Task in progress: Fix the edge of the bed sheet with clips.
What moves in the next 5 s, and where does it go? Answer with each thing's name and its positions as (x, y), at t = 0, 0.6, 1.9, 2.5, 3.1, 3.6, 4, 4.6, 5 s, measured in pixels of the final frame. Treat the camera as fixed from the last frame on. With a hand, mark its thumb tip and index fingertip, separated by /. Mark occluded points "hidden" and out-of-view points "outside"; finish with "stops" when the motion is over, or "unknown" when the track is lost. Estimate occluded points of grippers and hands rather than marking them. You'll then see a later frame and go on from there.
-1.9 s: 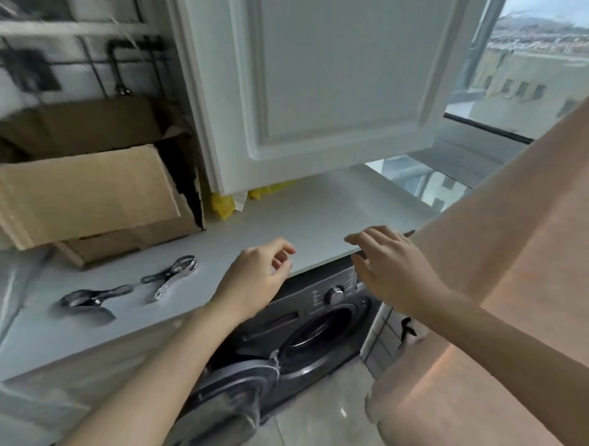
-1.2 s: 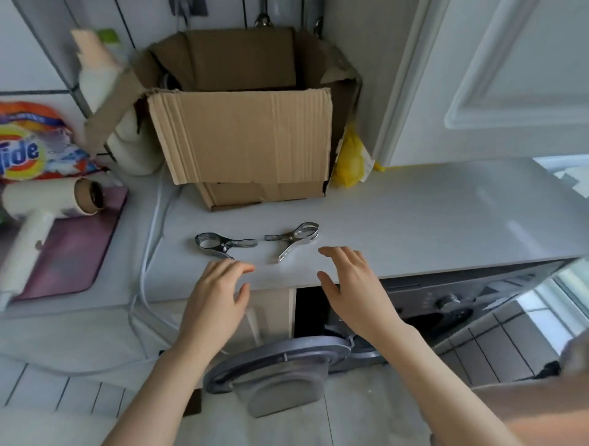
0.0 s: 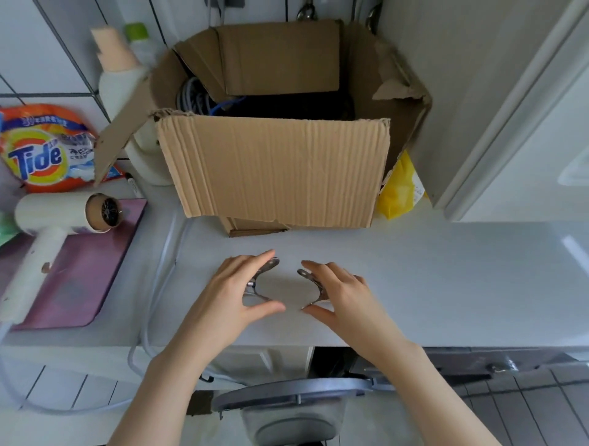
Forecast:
metal spring clip: (255, 280) (293, 350) hidden hidden hidden hidden hidden hidden hidden
metal spring clip: (318, 286) (380, 360) hidden hidden hidden hidden hidden hidden hidden
left hand: (286, 307)/(277, 249) (312, 396)/(298, 312) unknown
right hand: (299, 307)/(301, 263) (356, 374)/(384, 327) unknown

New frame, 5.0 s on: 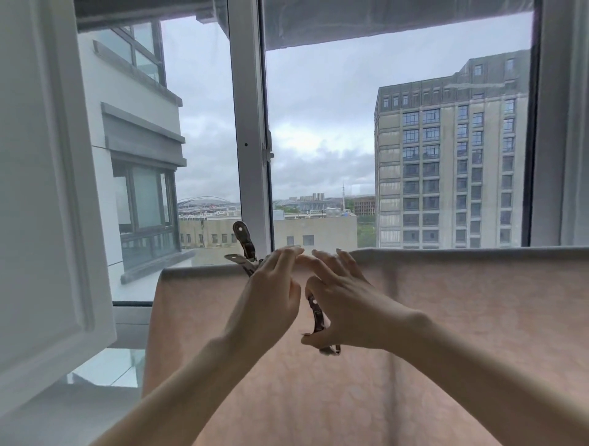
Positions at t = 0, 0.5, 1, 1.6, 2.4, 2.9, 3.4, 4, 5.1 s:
metal spring clip: (319, 324) (380, 321) (478, 332) (576, 323) outside outside outside outside outside
left hand: (291, 279)/(303, 250) (337, 268)/(342, 249) (407, 262)/(411, 243) (478, 271)/(512, 244) outside outside outside outside outside
right hand: (297, 338)/(311, 298) (363, 346)/(368, 298) (466, 354)/(461, 296) (576, 353)/(577, 287) outside outside outside outside outside

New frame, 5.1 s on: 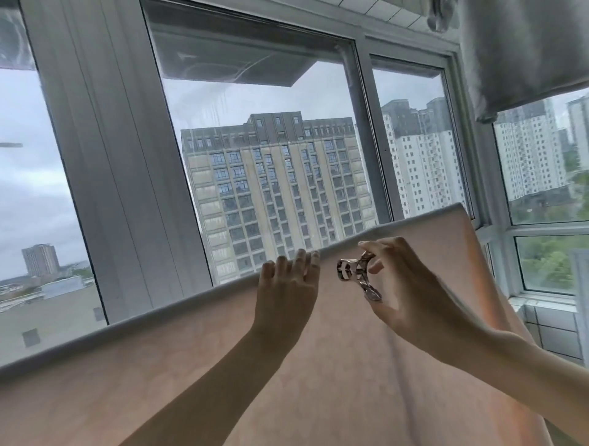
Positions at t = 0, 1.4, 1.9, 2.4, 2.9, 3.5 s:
metal spring clip: (358, 273) (455, 217) (457, 202) (449, 206) (427, 215) (431, 218)
left hand: (294, 279)/(308, 255) (411, 219)/(398, 222) (416, 220)/(401, 217) (417, 220)/(404, 218) (423, 219)/(408, 219) (411, 226)/(398, 225)
right hand: (367, 302)/(360, 245) (467, 237)/(460, 198) (467, 219)/(454, 177) (461, 207)/(445, 177) (433, 209)/(412, 192) (423, 204)/(400, 184)

